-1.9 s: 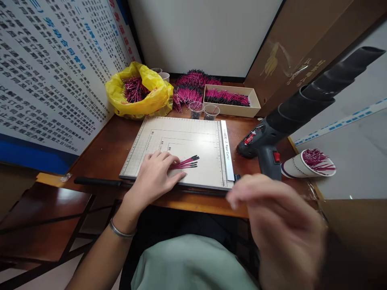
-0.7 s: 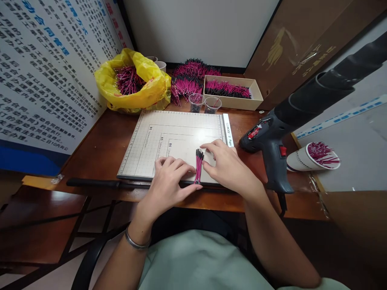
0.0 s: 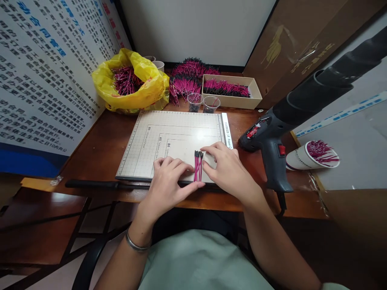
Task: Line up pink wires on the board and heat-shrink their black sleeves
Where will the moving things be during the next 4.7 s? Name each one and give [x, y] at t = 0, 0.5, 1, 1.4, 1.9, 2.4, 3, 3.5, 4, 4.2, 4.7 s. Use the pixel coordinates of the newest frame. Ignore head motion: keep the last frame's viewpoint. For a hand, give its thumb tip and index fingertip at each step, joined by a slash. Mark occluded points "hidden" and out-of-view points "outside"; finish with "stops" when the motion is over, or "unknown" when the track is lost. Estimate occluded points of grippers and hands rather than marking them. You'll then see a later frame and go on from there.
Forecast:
bunch of pink wires with black sleeves: [198, 166] [198, 167] [191, 167] [190, 164] [191, 166] [179, 141] hidden hidden hidden hidden hidden
left hand: [202, 181]/[192, 174] [193, 168]/[189, 170] [185, 168]/[186, 169] [187, 160]/[185, 165] [182, 166]/[182, 170] [170, 143]/[173, 151] [132, 77]/[123, 81] [157, 80]/[153, 86] [196, 85]/[189, 84] [196, 86]/[190, 82] [192, 82]/[186, 82]
right hand: [203, 160]/[198, 152] [206, 165]/[200, 151] [235, 168]/[231, 158] [238, 172]/[241, 161] [234, 173]/[239, 161] [237, 172]/[241, 162] [236, 172]/[242, 162] [236, 172]/[240, 162] stops

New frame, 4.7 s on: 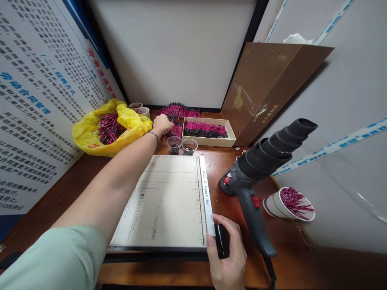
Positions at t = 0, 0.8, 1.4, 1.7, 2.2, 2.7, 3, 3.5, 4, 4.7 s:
bunch of pink wires with black sleeves: hidden [169, 189] [172, 199] [173, 204] [175, 203] [177, 202] [177, 203] [176, 205] [175, 204] [187, 207]
left hand: [173, 124]/[168, 124] [160, 191]/[160, 195] [168, 202]/[171, 201] [167, 207]/[172, 203] [170, 208]/[172, 211] [178, 207]/[179, 211] [177, 211]/[179, 215] [177, 217]/[177, 221] [177, 218]/[177, 222] [192, 221]/[193, 197]
right hand: [211, 234]/[215, 218] [209, 231]/[213, 217] [198, 225]/[201, 213] [182, 223]/[187, 203] [187, 221]/[188, 210] [189, 221]/[189, 210] [192, 219]/[191, 208] [189, 222]/[188, 220] [187, 221]/[188, 215] [200, 219]/[200, 202]

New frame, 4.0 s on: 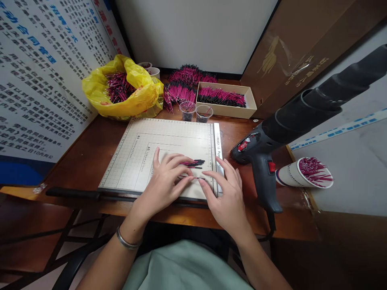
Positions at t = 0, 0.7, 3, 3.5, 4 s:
bunch of pink wires with black sleeves: [190, 164] [201, 168] stops
left hand: [192, 175]/[192, 178] [205, 179]/[207, 160] [203, 184]/[206, 166] [199, 186]/[200, 168] [201, 189]/[201, 170]
right hand: [202, 178]/[201, 175] [214, 178]/[214, 163] unknown

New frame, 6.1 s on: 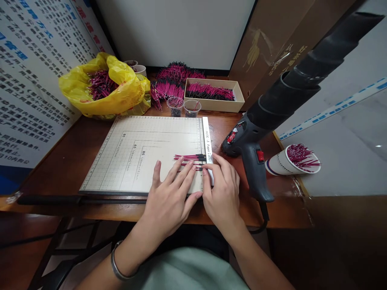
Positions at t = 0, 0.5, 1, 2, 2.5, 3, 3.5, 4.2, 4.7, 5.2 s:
bunch of pink wires with black sleeves: [190, 160] [191, 161] [193, 160] [190, 164] [193, 164] [188, 164] [170, 158] [161, 150] stops
left hand: [200, 189]/[198, 166] [202, 173]/[202, 155] [201, 163]/[202, 150] [202, 183]/[203, 162] [196, 174]/[196, 154] [202, 183]/[205, 162] [186, 176]/[188, 155] [163, 154]/[165, 156] [163, 174]/[164, 178] [163, 176]/[163, 180]
right hand: [207, 169]/[201, 167] [208, 169]/[204, 161] [208, 169]/[207, 158] [209, 168]/[206, 159] [208, 169]/[205, 158] [207, 172]/[203, 157] [201, 172]/[203, 156] [174, 181]/[183, 164] [166, 201]/[175, 178] [176, 200]/[175, 182]

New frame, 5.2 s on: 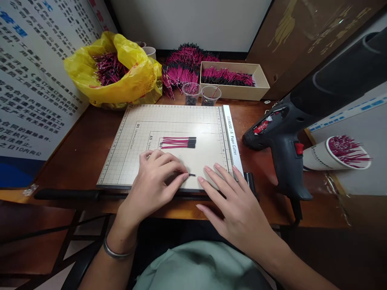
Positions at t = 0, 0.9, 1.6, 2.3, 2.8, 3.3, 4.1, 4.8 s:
left hand: [186, 172]/[186, 175] [188, 175]/[187, 178] [189, 174]/[187, 178] [189, 176]/[188, 180] stops
right hand: [201, 198]/[198, 178] [200, 199]/[196, 179] [201, 198]/[197, 180] [205, 203]/[201, 183] [198, 211]/[199, 183] [200, 207]/[201, 182] [198, 213]/[201, 183] [199, 210]/[201, 183]

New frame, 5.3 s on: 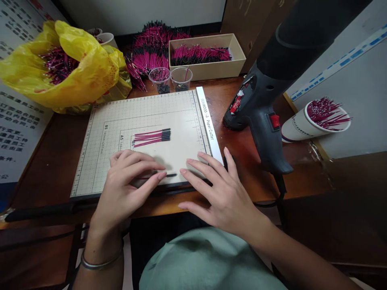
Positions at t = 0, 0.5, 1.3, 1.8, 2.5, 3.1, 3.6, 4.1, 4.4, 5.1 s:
left hand: [162, 169]/[164, 173] [164, 138]/[164, 142] [167, 160]/[166, 167] [165, 164]/[164, 170] [165, 164]/[165, 171] [165, 165]/[165, 170] [164, 167]/[165, 171] [164, 167]/[165, 171] [156, 150]/[157, 155] [159, 149]/[159, 155]
right hand: [180, 203]/[182, 172] [177, 188]/[182, 158] [178, 197]/[180, 165] [178, 200]/[178, 167] [176, 202]/[178, 168] [175, 202]/[178, 168] [176, 199]/[178, 167] [177, 196]/[179, 167] [176, 195]/[180, 164] [176, 194]/[180, 160]

